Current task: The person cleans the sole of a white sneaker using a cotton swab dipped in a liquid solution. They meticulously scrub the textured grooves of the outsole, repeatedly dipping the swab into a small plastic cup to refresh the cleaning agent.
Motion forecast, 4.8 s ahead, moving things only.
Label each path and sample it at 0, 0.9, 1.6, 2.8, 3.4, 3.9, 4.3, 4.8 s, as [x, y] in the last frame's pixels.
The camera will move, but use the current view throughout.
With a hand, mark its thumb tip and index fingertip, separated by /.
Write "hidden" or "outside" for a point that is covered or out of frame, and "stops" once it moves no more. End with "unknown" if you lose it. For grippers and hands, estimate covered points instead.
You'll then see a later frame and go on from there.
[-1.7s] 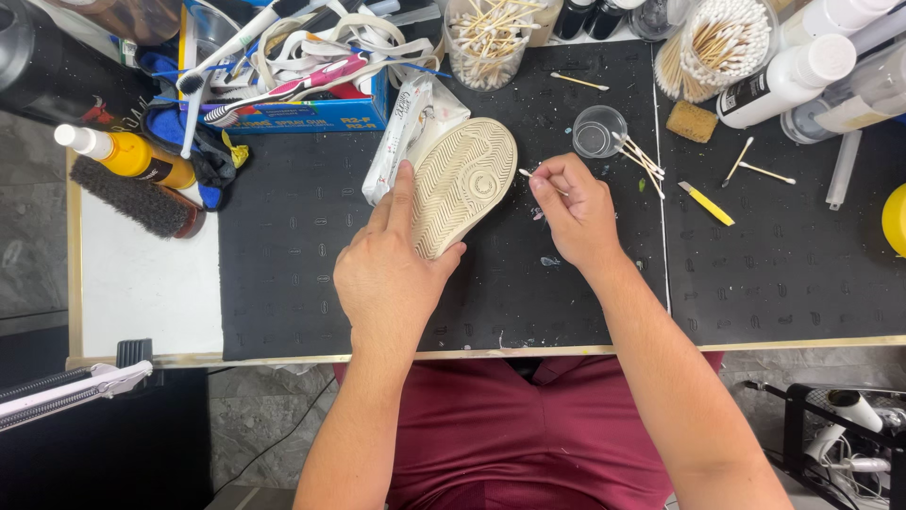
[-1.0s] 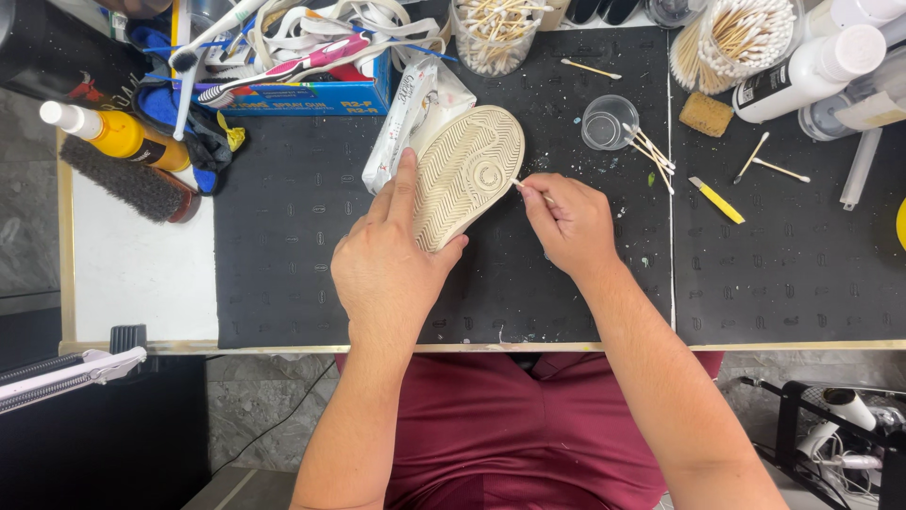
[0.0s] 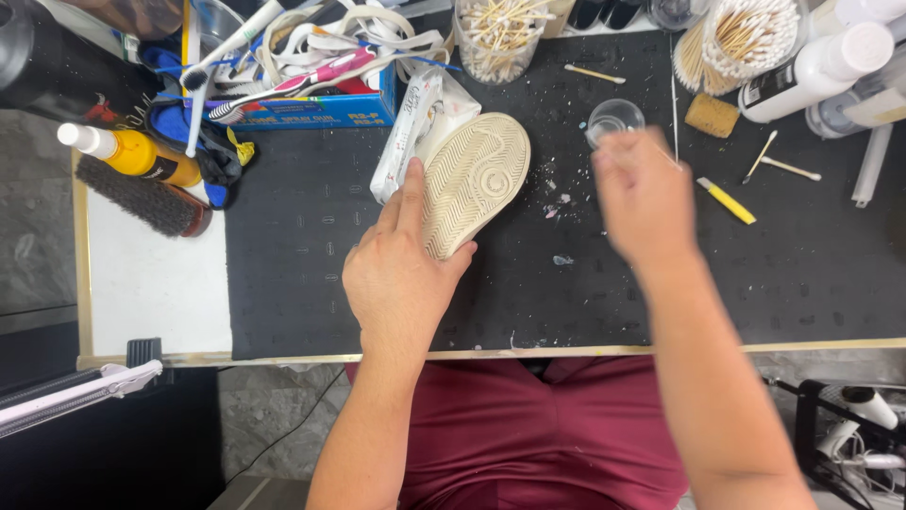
wooden cotton swab: [612, 150] [639, 140] [551, 193] [532, 215] [534, 214] [531, 216] stops
right hand: [600, 154]/[603, 146] [642, 140]/[645, 136] [542, 188]/[541, 186] [525, 204]/[523, 202] [524, 207]/[522, 205] stops

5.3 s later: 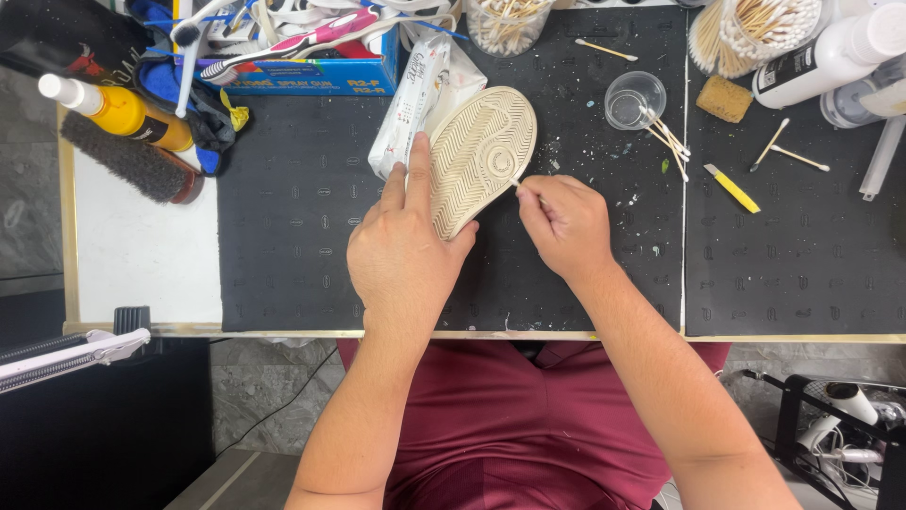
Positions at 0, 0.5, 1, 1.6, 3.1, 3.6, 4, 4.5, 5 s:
white sneaker with cream sole: [464, 178] [464, 177] [463, 181] [464, 181] [451, 195] [457, 198] stops
wooden cotton swab: [535, 197] [544, 193] [620, 137] [655, 115] [543, 181] [541, 187] [525, 208] [528, 205] [534, 194]
left hand: [472, 236]/[413, 132] [472, 236]/[412, 131] [472, 237]/[412, 136] [474, 237]/[411, 134] [457, 170]/[450, 106] [463, 176]/[455, 103] stops
right hand: [525, 188]/[526, 186] [530, 186]/[531, 183] [617, 139]/[623, 135] [648, 121]/[657, 117] [537, 173]/[535, 173] [531, 181]/[533, 183] [516, 199]/[518, 200] [518, 197]/[520, 196] [527, 187]/[525, 187]

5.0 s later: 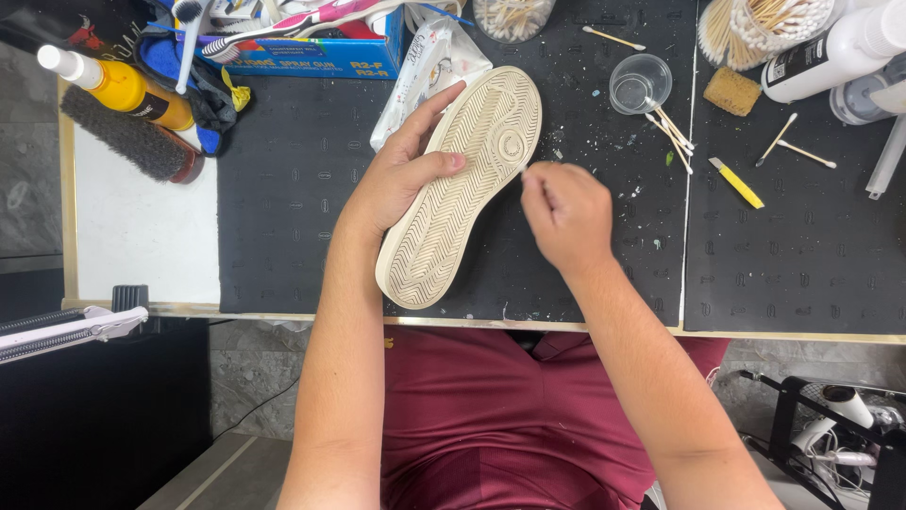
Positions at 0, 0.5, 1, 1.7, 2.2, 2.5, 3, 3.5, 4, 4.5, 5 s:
white sneaker with cream sole: [460, 187] [462, 188] [462, 188] [462, 187] [472, 170] [482, 165] [480, 165] stops
wooden cotton swab: [538, 184] [545, 180] [550, 175] [526, 202] [636, 121] [672, 92] [658, 110] [619, 112] [561, 156] stops
left hand: [464, 166]/[463, 90] [466, 168]/[465, 89] [468, 169]/[465, 89] [465, 165]/[460, 87] [473, 142]/[446, 74] [484, 128]/[469, 66] [478, 127]/[467, 69] [473, 129]/[467, 72] [478, 133]/[461, 68] stops
right hand: [530, 177]/[529, 176] [534, 169]/[535, 174] [544, 167]/[541, 168] [514, 195]/[516, 196] [637, 127]/[630, 127] [673, 95]/[674, 90] [658, 99]/[662, 99] [628, 120]/[620, 110] [552, 151]/[554, 151] [542, 155]/[543, 155] [544, 150]/[544, 152]

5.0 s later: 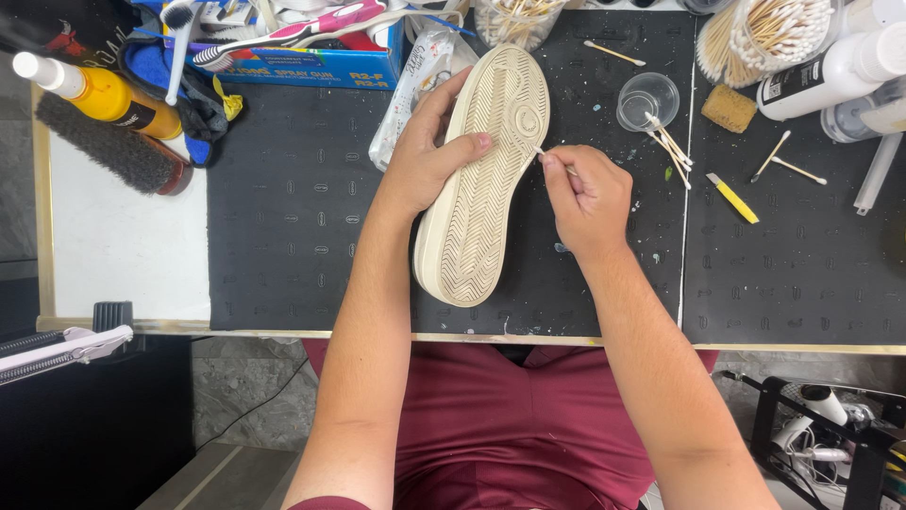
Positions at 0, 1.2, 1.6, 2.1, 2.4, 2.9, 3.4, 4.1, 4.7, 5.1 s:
white sneaker with cream sole: [480, 174] [422, 198] [471, 166] [481, 162] stops
wooden cotton swab: [559, 164] [489, 187] [537, 175] [547, 173] [554, 164] [540, 189] [579, 144] [675, 69] [658, 83] [658, 95]
left hand: [487, 144]/[470, 71] [422, 157]/[410, 88] [471, 128]/[465, 54] [485, 125]/[474, 53] stops
right hand: [549, 156]/[548, 158] [479, 185]/[481, 186] [526, 164]/[526, 164] [538, 164]/[538, 164] [540, 161]/[541, 158] [527, 180]/[525, 177] [569, 163]/[570, 159] [662, 67]/[663, 73] [646, 87]/[654, 87] [641, 96]/[651, 96]

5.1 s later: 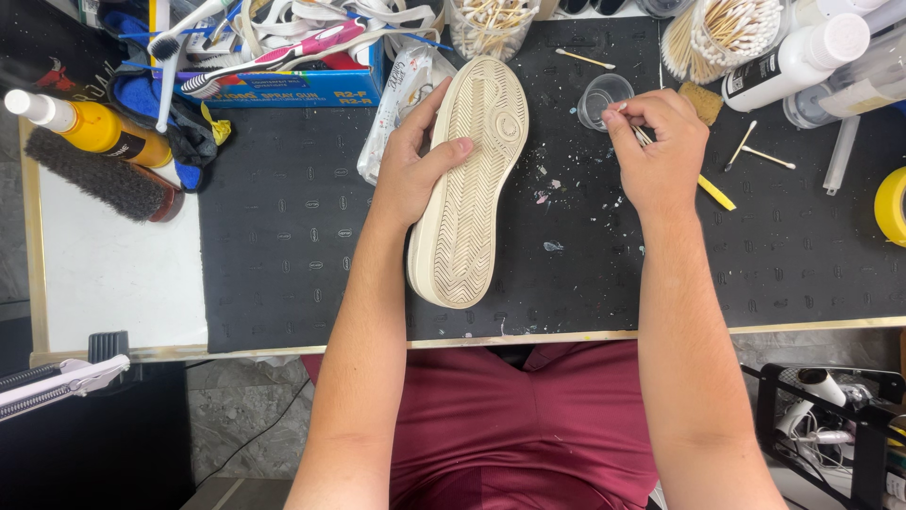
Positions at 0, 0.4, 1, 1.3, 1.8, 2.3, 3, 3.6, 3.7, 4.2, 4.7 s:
wooden cotton swab: [623, 111] [625, 113] [529, 179] [532, 177] [539, 162] [535, 175] [534, 180] [528, 196] [533, 186] [528, 194] [625, 115]
right hand: [608, 113]/[617, 112] [610, 118]/[620, 114] [527, 184]/[533, 176] [535, 181]/[533, 173] [532, 159]/[532, 158] [528, 171]/[522, 171] [523, 176]/[516, 174] [518, 196]/[510, 192] [520, 183]/[513, 182] [521, 192]/[514, 189] [626, 116]/[629, 111]

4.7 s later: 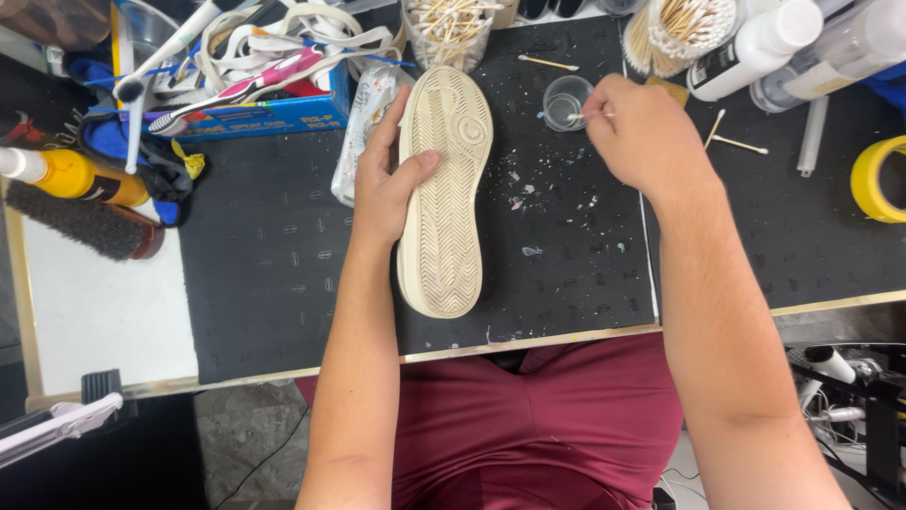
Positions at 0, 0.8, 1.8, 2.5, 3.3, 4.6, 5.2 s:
wooden cotton swab: [592, 115] [558, 135] [512, 180] [504, 195] [503, 199] [502, 212] [503, 197]
right hand: [593, 115]/[596, 110] [551, 139]/[559, 137] [497, 185]/[493, 183] [493, 185]/[491, 184] [490, 191]/[485, 191] [487, 206]/[482, 204] [491, 203]/[484, 200]

